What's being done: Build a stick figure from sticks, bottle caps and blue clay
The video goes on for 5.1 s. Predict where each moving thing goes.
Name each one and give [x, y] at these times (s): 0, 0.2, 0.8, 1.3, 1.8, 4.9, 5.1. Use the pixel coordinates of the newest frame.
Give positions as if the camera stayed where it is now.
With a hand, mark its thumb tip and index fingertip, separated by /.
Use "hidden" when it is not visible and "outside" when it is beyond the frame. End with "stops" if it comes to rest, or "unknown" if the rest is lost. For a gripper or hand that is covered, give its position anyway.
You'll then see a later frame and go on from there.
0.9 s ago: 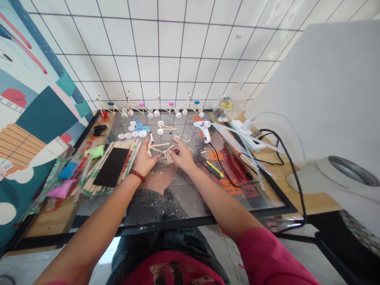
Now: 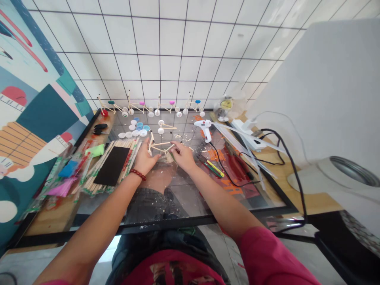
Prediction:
left hand: [160, 156]/[152, 138] [159, 155]/[152, 138] [159, 155]/[153, 140] [159, 156]/[153, 139] [159, 155]/[153, 139] [165, 138]/[169, 135] [133, 129]/[131, 126]

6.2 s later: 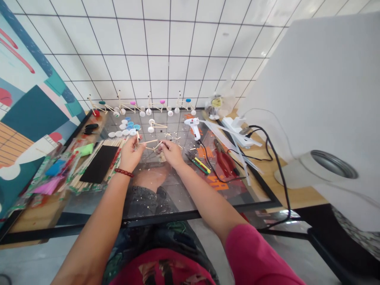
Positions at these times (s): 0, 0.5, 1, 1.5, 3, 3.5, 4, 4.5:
wooden stick bicycle frame with white cap wheel: [147, 145] [148, 144] [155, 145] [147, 143] stops
left hand: [146, 144]/[142, 137] [148, 139]/[146, 136] [154, 143]/[158, 135] [151, 145]/[156, 142] [152, 145]/[159, 139] [123, 140]/[122, 133] [134, 142]/[134, 136] [137, 147]/[136, 139]

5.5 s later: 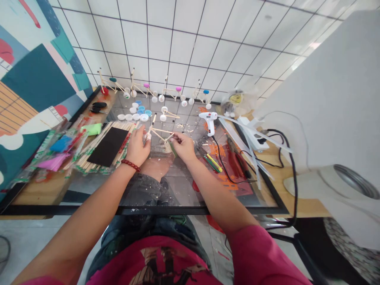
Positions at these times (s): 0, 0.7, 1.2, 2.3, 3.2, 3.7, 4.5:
wooden stick bicycle frame with white cap wheel: [159, 134] [154, 137] [160, 137] [146, 137] [156, 138] [156, 138] [153, 135]
left hand: [148, 140]/[148, 127] [148, 135]/[150, 127] [165, 134]/[161, 130] [151, 132]/[152, 131] [136, 130]/[136, 126] [172, 170]/[172, 161] [149, 141]/[146, 139]
right hand: [172, 140]/[167, 135] [180, 134]/[176, 129] [176, 135]/[173, 132] [176, 136]/[171, 135] [189, 123]/[186, 123] [218, 126]/[218, 127] [168, 141]/[169, 131]

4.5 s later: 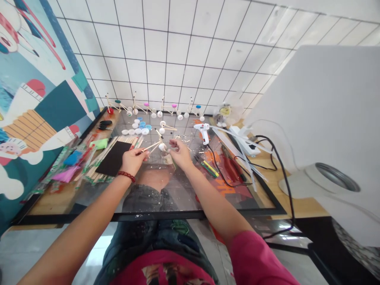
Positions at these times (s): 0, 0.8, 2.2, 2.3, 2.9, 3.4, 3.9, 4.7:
wooden stick bicycle frame with white cap wheel: [154, 146] [155, 146] [161, 142] [161, 142] [159, 141] [162, 141] stops
left hand: [150, 152]/[148, 150] [147, 148]/[147, 146] [154, 144]/[156, 144] [154, 144]/[155, 145] [153, 145]/[154, 145] [157, 143]/[157, 145] [157, 144]/[157, 147] [158, 148]/[160, 149]
right hand: [168, 151]/[168, 142] [164, 149]/[166, 141] [164, 140]/[165, 137] [164, 140]/[165, 137] [164, 141]/[165, 136] [164, 141]/[167, 135] [157, 148]/[155, 147] [159, 147]/[160, 146]

